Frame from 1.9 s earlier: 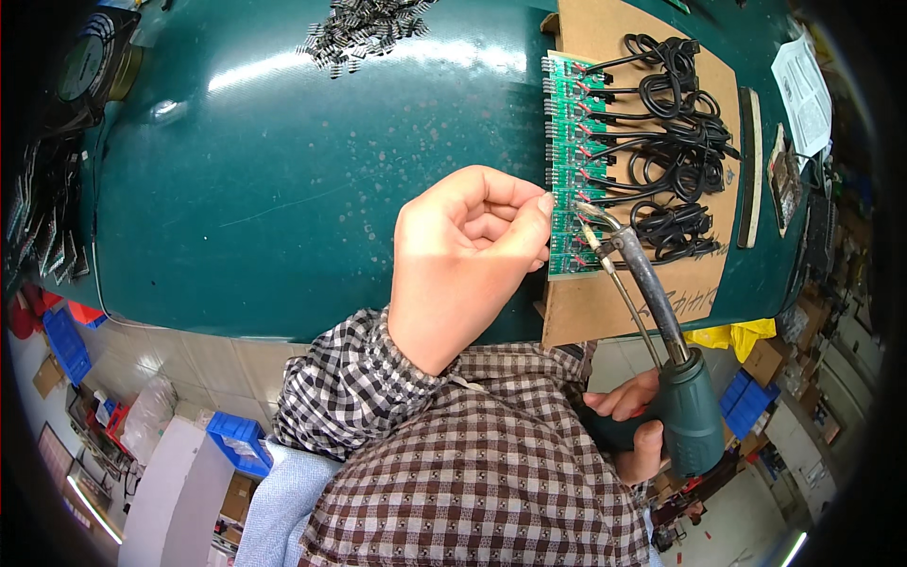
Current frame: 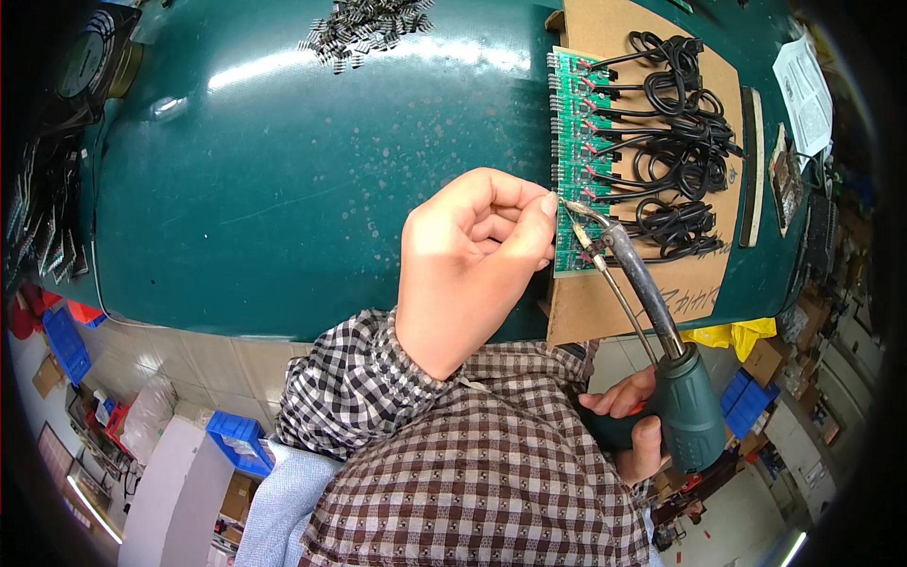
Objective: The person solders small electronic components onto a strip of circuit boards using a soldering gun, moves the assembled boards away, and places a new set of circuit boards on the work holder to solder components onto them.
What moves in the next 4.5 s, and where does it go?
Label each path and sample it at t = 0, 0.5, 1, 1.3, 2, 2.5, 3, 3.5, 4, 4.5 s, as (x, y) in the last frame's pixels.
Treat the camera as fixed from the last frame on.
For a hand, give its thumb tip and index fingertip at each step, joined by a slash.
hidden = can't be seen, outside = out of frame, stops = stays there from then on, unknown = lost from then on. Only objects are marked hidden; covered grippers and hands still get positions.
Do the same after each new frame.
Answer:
green soldering gun: (680, 369) (690, 371) (683, 369) (681, 370) (688, 373) (734, 344) (738, 317) (746, 319) (728, 319) (733, 341)
small black pin component: hidden hidden hidden hidden hidden hidden (391, 38) (619, 291) (618, 347) (564, 278)
right hand: (653, 421)/(646, 359) (662, 426)/(649, 366) (654, 423)/(643, 363) (654, 421)/(645, 366) (657, 424)/(644, 374) (717, 402)/(689, 346) (727, 383)/(691, 329) (659, 366)/(692, 318) (612, 344)/(643, 324) (675, 400)/(696, 313)

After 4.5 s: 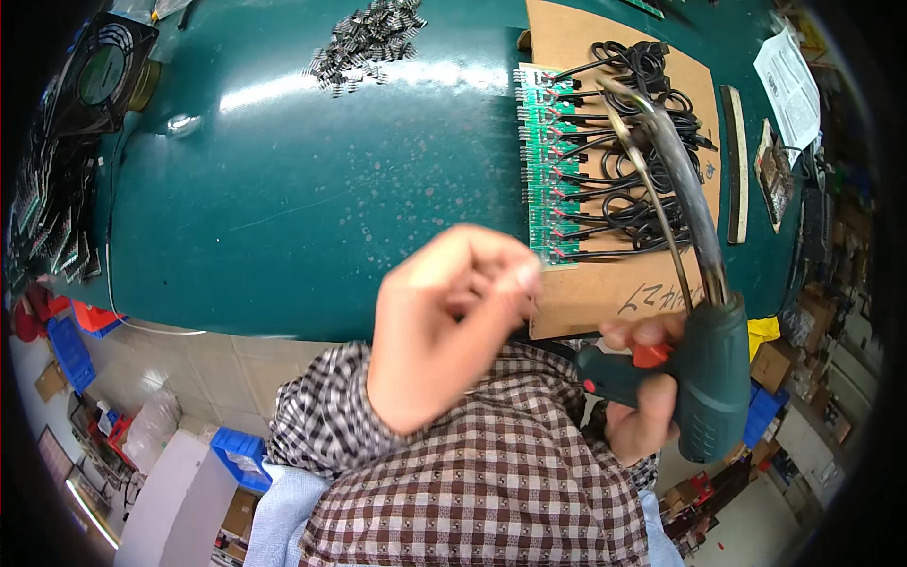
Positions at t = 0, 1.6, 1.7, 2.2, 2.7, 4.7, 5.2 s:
green soldering gun: (713, 320) (670, 368) (670, 368) (665, 361) (663, 364) (664, 367) (667, 375)
small black pin component: (540, 269) (533, 216) stops
left hand: (529, 274)/(527, 267) (523, 221)/(522, 224) (522, 222)/(522, 224) unknown
right hand: (657, 380)/(675, 299) (644, 428)/(636, 365) (643, 428)/(635, 366) (641, 423)/(633, 364) (639, 421)/(625, 376) (640, 421)/(624, 374) (645, 429)/(626, 384)

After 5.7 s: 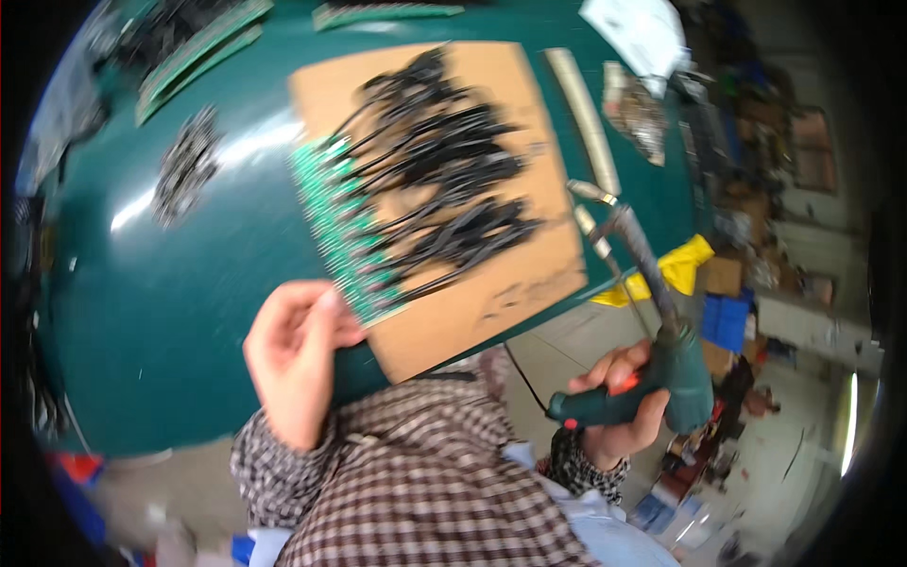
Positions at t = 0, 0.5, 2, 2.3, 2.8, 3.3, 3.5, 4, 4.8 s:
green soldering gun: (676, 344) (724, 238) (568, 372) (578, 360) (584, 329) (579, 335) (531, 305) (538, 322) (575, 369)
small black pin component: hidden hidden hidden hidden (204, 200) (299, 297) (413, 367) (436, 384) (366, 295)
left hand: (331, 294)/(337, 293) (305, 305)/(309, 295) (350, 297)/(354, 294) (321, 304)/(319, 291) (205, 203)/(192, 199) (283, 311)/(277, 295) (388, 379)/(377, 350) (410, 400)/(398, 375) (357, 304)/(359, 301)
right hand: (670, 396)/(637, 345) (708, 246)/(706, 234) (549, 442)/(524, 401) (572, 431)/(538, 379) (587, 396)/(540, 343) (577, 410)/(531, 348) (440, 390)/(450, 324) (443, 383)/(456, 361) (555, 437)/(528, 367)

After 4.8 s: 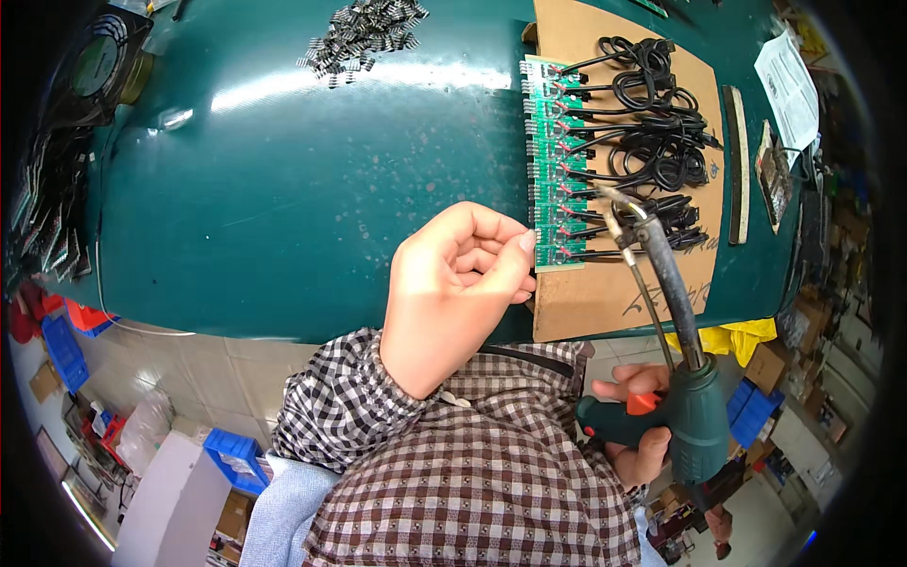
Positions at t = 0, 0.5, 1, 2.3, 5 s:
green soldering gun: (694, 377) (678, 388) (671, 388) (663, 389) (670, 393)
right hand: (664, 436)/(645, 363) (651, 449)/(634, 383) (644, 463)/(618, 404) (635, 453)/(612, 399) (640, 445)/(628, 392)

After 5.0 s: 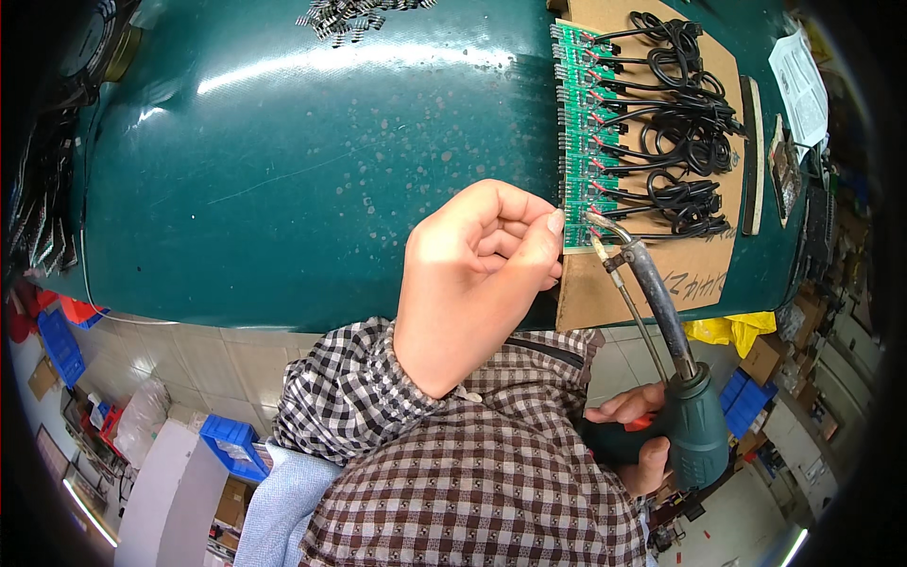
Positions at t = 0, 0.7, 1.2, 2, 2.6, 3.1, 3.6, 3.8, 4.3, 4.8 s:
green soldering gun: (690, 387) (686, 379) (684, 384) (692, 386) (743, 349) (750, 332) (747, 343) (752, 320) (708, 335) (708, 321)
small black pin component: hidden hidden hidden hidden hidden (353, 24) (338, 21) (612, 295) (615, 378) (592, 354)
right hand: (661, 441)/(645, 384) (661, 441)/(627, 402) (655, 439)/(641, 381) (666, 446)/(629, 415) (724, 413)/(697, 351) (733, 392)/(709, 332) (726, 397)/(708, 337) (671, 378)/(704, 313) (592, 378)/(644, 335) (595, 359)/(633, 335)

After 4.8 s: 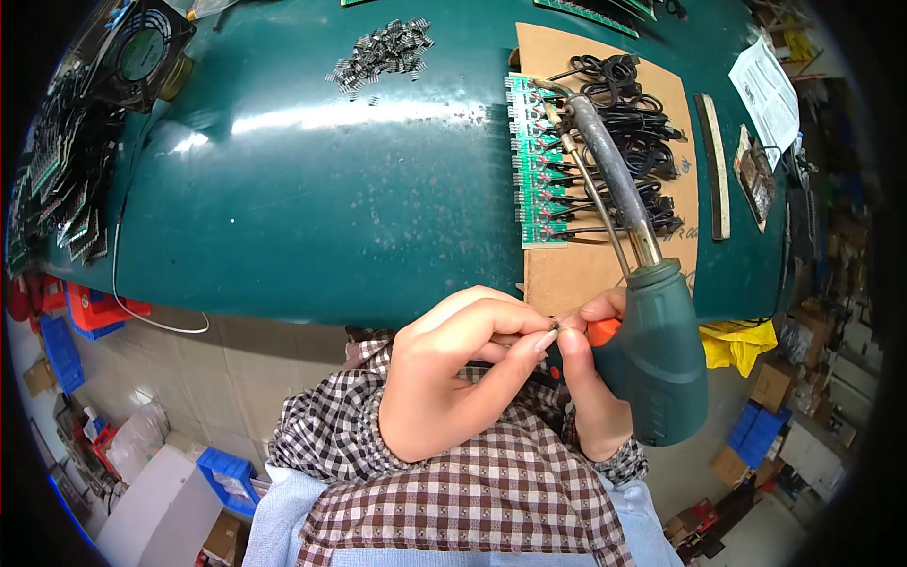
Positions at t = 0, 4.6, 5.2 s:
green soldering gun: (656, 288) (648, 377) (667, 384)
small black pin component: (554, 325) (526, 240) (525, 237)
left hand: (533, 340)/(539, 327) (519, 235)/(517, 239) (517, 237)/(514, 241)
right hand: (560, 334)/(588, 306) (622, 432)/(608, 381) (645, 431)/(621, 391)

